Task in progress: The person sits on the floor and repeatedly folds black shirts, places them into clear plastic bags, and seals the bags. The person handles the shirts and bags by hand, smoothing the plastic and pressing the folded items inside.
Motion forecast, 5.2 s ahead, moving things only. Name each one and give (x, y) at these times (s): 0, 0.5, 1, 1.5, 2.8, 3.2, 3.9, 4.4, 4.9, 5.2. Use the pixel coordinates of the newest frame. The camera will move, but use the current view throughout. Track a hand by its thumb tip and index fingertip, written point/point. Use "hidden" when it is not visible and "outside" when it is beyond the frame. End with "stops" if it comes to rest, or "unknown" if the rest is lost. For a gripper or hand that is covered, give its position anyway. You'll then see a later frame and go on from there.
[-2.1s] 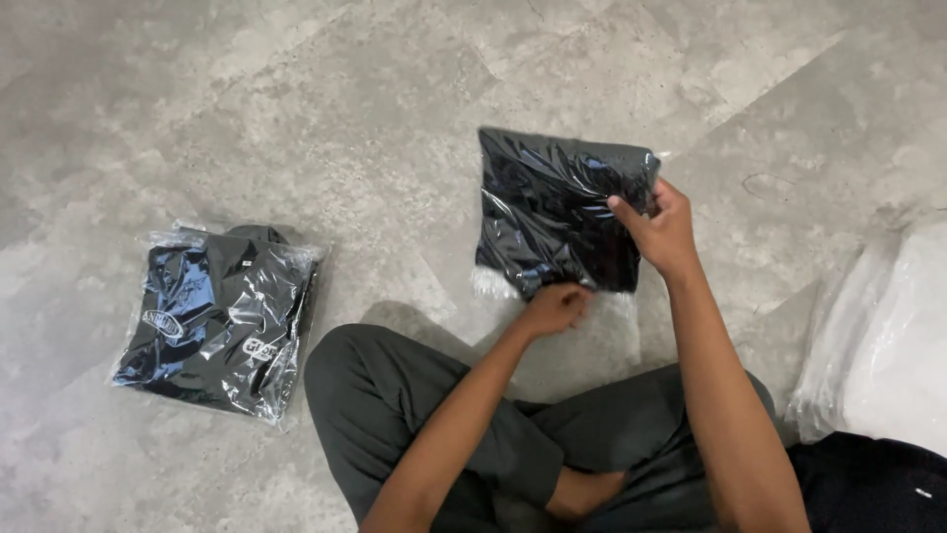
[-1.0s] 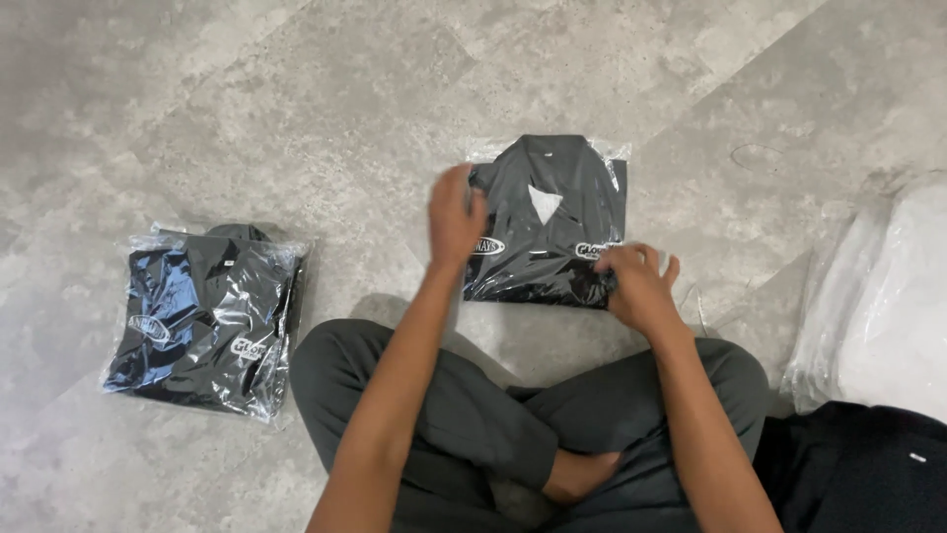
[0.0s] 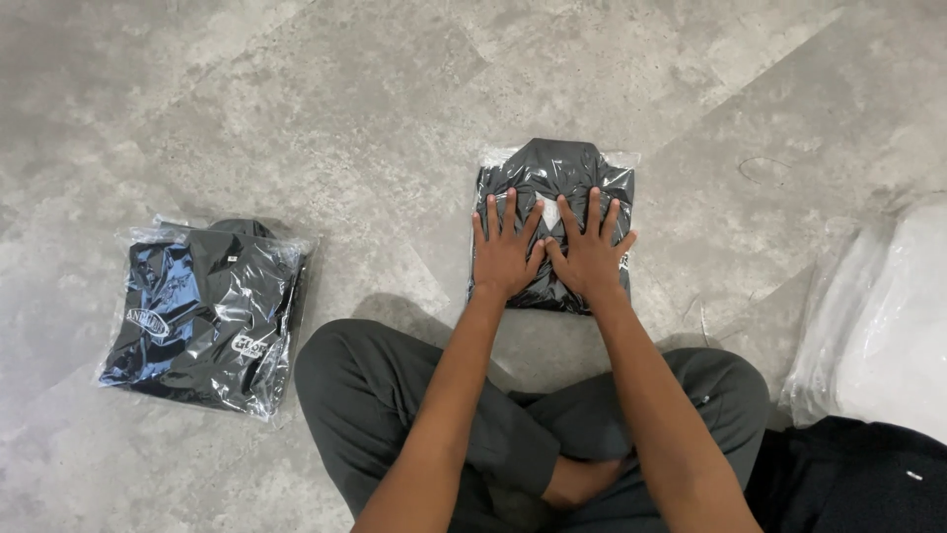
black shirt packed in clear plastic: (553, 227) (518, 276) (447, 228) (133, 304) (189, 333) (202, 309) stops
folded black shirt with white logos: (858, 481) (858, 481) (858, 481) (858, 481) (858, 481) (858, 481) outside outside outside outside
left hand: (543, 239)/(542, 201) (459, 254)/(436, 250) (394, 183)/(386, 173) (18, 243)/(8, 242) (150, 278)/(123, 267) (362, 209)/(362, 201) outside/(914, 529) outside/(771, 492) outside/(806, 507) outside/(795, 511)
right hand: (549, 239)/(561, 198) (577, 235)/(600, 233) (507, 224)/(518, 208) (227, 257)/(243, 232) (253, 320)/(286, 275) (416, 234)/(424, 194) outside outside outside outside

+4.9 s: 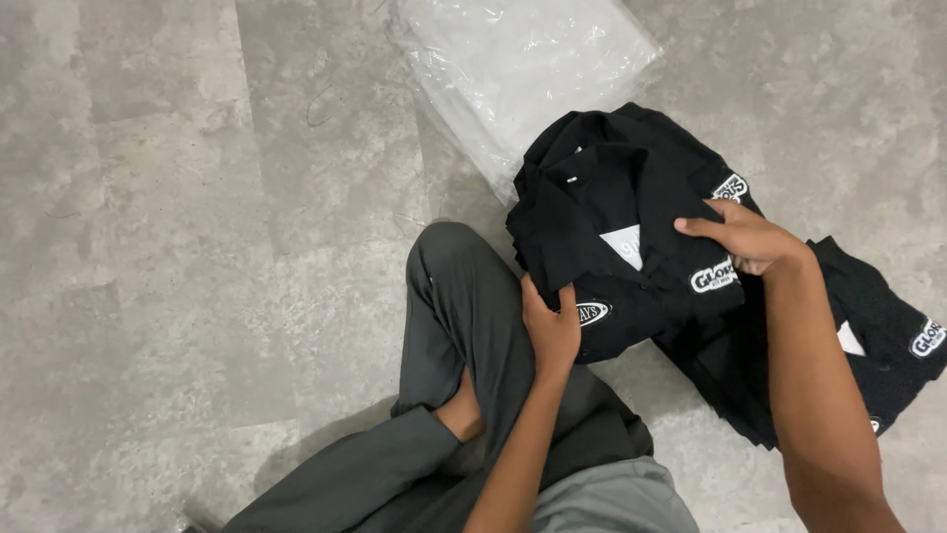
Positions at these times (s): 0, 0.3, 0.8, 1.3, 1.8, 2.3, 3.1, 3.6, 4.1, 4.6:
folded black shirt with white logos: (624, 255) (619, 260) (482, 253) (253, 277) (246, 284) stops
clear plastic bag: hidden hidden hidden hidden hidden (520, 39) (520, 39) (528, 37) (502, 51) (341, 179)
left hand: (563, 278)/(545, 261) (554, 280)/(542, 272) (426, 288)/(399, 270) (229, 321)/(197, 311) (236, 322)/(206, 325) (252, 282)/(200, 279) (494, 163)/(489, 153) (483, 171)/(480, 160) (462, 151)/(422, 138) (267, 224)/(269, 214)
right hand: (677, 220)/(671, 222) (663, 232)/(671, 194) (528, 219)/(525, 171) (278, 238)/(263, 204) (274, 256)/(259, 219) (319, 221)/(324, 202) (486, 125)/(496, 101) (505, 136)/(508, 111) (432, 112)/(438, 87) (351, 124)/(350, 107)

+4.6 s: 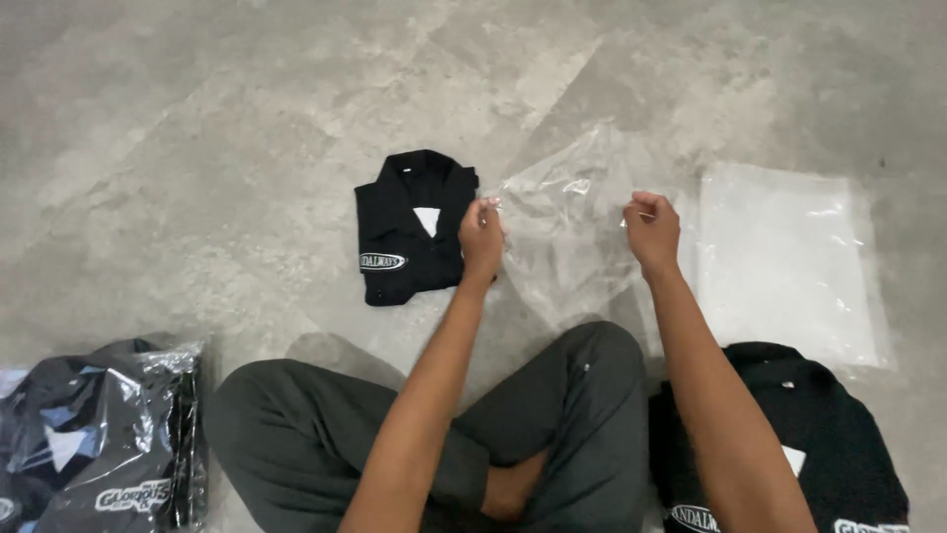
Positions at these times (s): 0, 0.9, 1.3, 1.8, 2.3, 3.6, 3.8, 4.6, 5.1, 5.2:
folded black shirt with white logos: (417, 230) (417, 230) (417, 230) (417, 230) (417, 230) (464, 199) (478, 141) (518, 200) (509, 205) (508, 210)
clear plastic bag: (570, 230) (437, 287) (439, 289) (434, 287) (433, 274) (361, 270) (347, 277) (345, 274) (347, 282) (347, 282)
left hand: (494, 210)/(497, 204) (359, 226)/(357, 216) (338, 221)/(342, 227) (338, 222)/(337, 227) (314, 217)/(311, 209) (375, 246)/(368, 223) (373, 247)/(362, 229) (377, 247)/(367, 228) (421, 255)/(411, 227) (423, 249)/(411, 219)
right hand: (627, 208)/(634, 196) (495, 194)/(504, 191) (506, 205)/(505, 204) (494, 208)/(497, 207) (503, 208)/(503, 207) (478, 187)/(490, 173) (506, 159)/(521, 138) (548, 181)/(569, 208) (513, 218)/(539, 195) (517, 219)/(539, 191)

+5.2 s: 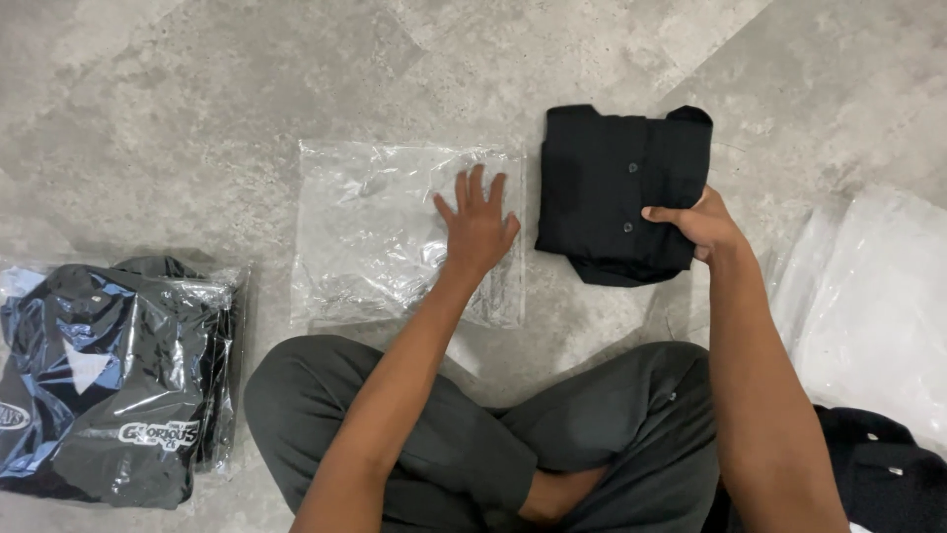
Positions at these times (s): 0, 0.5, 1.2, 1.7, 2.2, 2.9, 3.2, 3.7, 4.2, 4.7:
folded black shirt with white logos: (621, 192) (591, 191) (576, 197) (602, 207) (617, 216) (627, 241) (576, 265) (560, 264) stops
clear plastic bag: (410, 234) (410, 234) (364, 219) (386, 188) (387, 192) (453, 167) (466, 159) (465, 158) (467, 156) (467, 146)
left hand: (510, 217)/(503, 179) (545, 237)/(537, 189) (478, 210)/(456, 174) (491, 221)/(495, 183) (454, 229)/(444, 207) (490, 249)/(483, 234) (493, 242)/(488, 232) (478, 236)/(485, 231) (478, 241)/(476, 235) (484, 225)/(479, 226)
right hand: (637, 211)/(666, 178) (611, 210)/(628, 155) (553, 251)/(602, 172) (585, 260)/(636, 181) (613, 264)/(657, 192) (624, 282)/(619, 247) (586, 301)/(580, 261) (555, 294)/(576, 229) (546, 295)/(575, 230) (545, 290)/(579, 226)

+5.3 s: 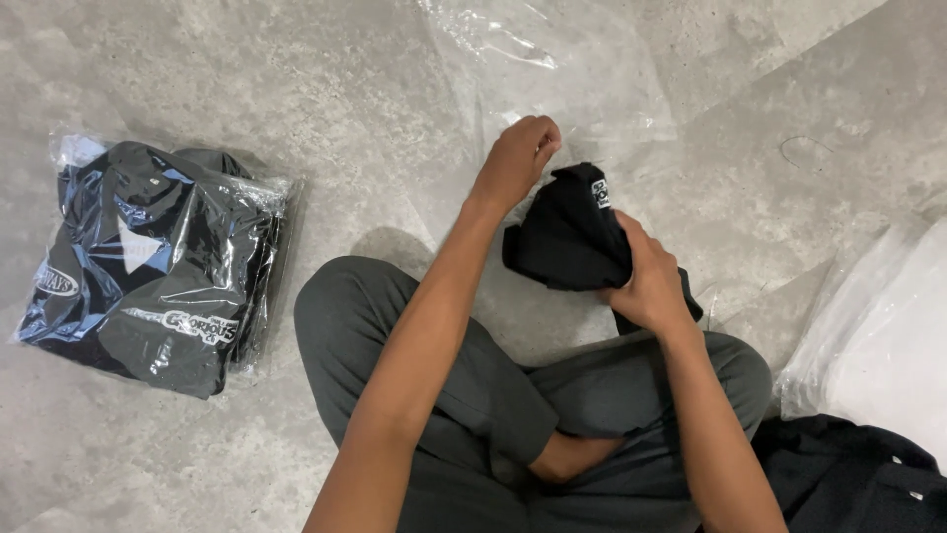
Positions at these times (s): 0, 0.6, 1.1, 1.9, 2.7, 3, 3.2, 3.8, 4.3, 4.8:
folded black shirt with white logos: (589, 244) (616, 200) (615, 196) (597, 158) (565, 121) (609, 133) (610, 138) (557, 70) (526, 11) (516, 17)
clear plastic bag: (550, 74) (531, 72) (533, 85) (542, 74) (506, 64) (584, 55) (603, 66) (551, 67) (532, 45) (531, 50)
left hand: (557, 141)/(557, 143) (559, 132)/(558, 140) (593, 156)/(587, 154) (544, 195)/(495, 185) (536, 191)/(522, 168) (546, 192)/(539, 169) (559, 199)/(557, 177) (545, 199)/(535, 179) (541, 190)/(535, 175) (538, 184)/(531, 166)
right hand: (600, 282)/(611, 209) (609, 231)/(652, 168) (601, 231)/(642, 164) (589, 187)/(619, 155) (543, 128)/(580, 106) (595, 142)/(634, 128) (598, 152)/(641, 139) (559, 110)/(596, 77) (517, 58)/outside (499, 15)/outside

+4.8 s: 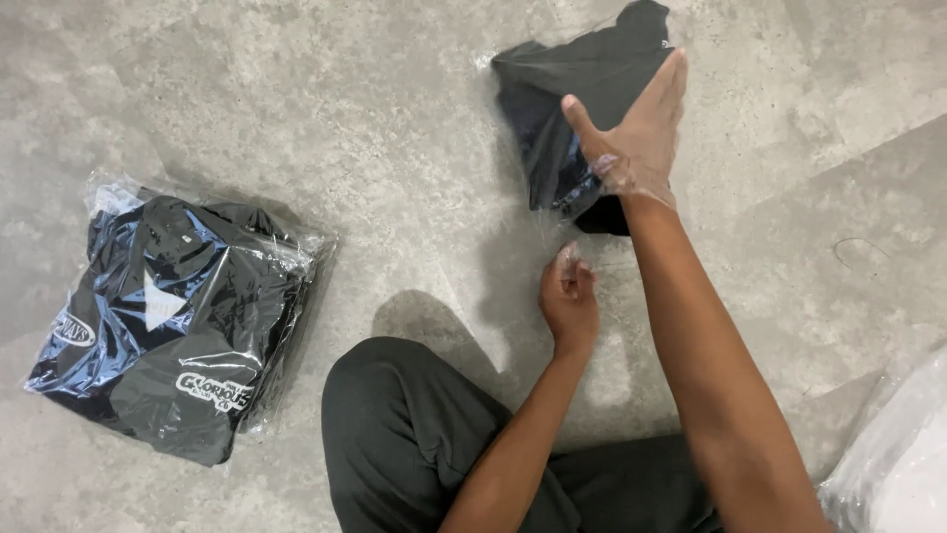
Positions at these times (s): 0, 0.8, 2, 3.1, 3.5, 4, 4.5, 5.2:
folded black shirt with white logos: (586, 118) (585, 117) (589, 129) (615, 209) (615, 209) (618, 212) (620, 203) (620, 203)
clear plastic bag: (586, 130) (585, 143) (587, 149) (611, 238) (612, 229) (614, 229) (622, 215) (615, 205)
left hand: (580, 264)/(574, 243) (575, 274)/(557, 253) (520, 265)/(515, 258) (495, 342)/(504, 308) (517, 310)/(528, 305) (518, 319)/(512, 313) (526, 261)/(525, 266) (520, 247)/(507, 235)
right hand: (562, 102)/(677, 52) (515, 161)/(585, 81) (711, 224)/(719, 223) (688, 361)/(696, 337) (689, 343)/(693, 345) (681, 361)/(694, 358) (702, 306)/(716, 316) (685, 290)/(689, 278)

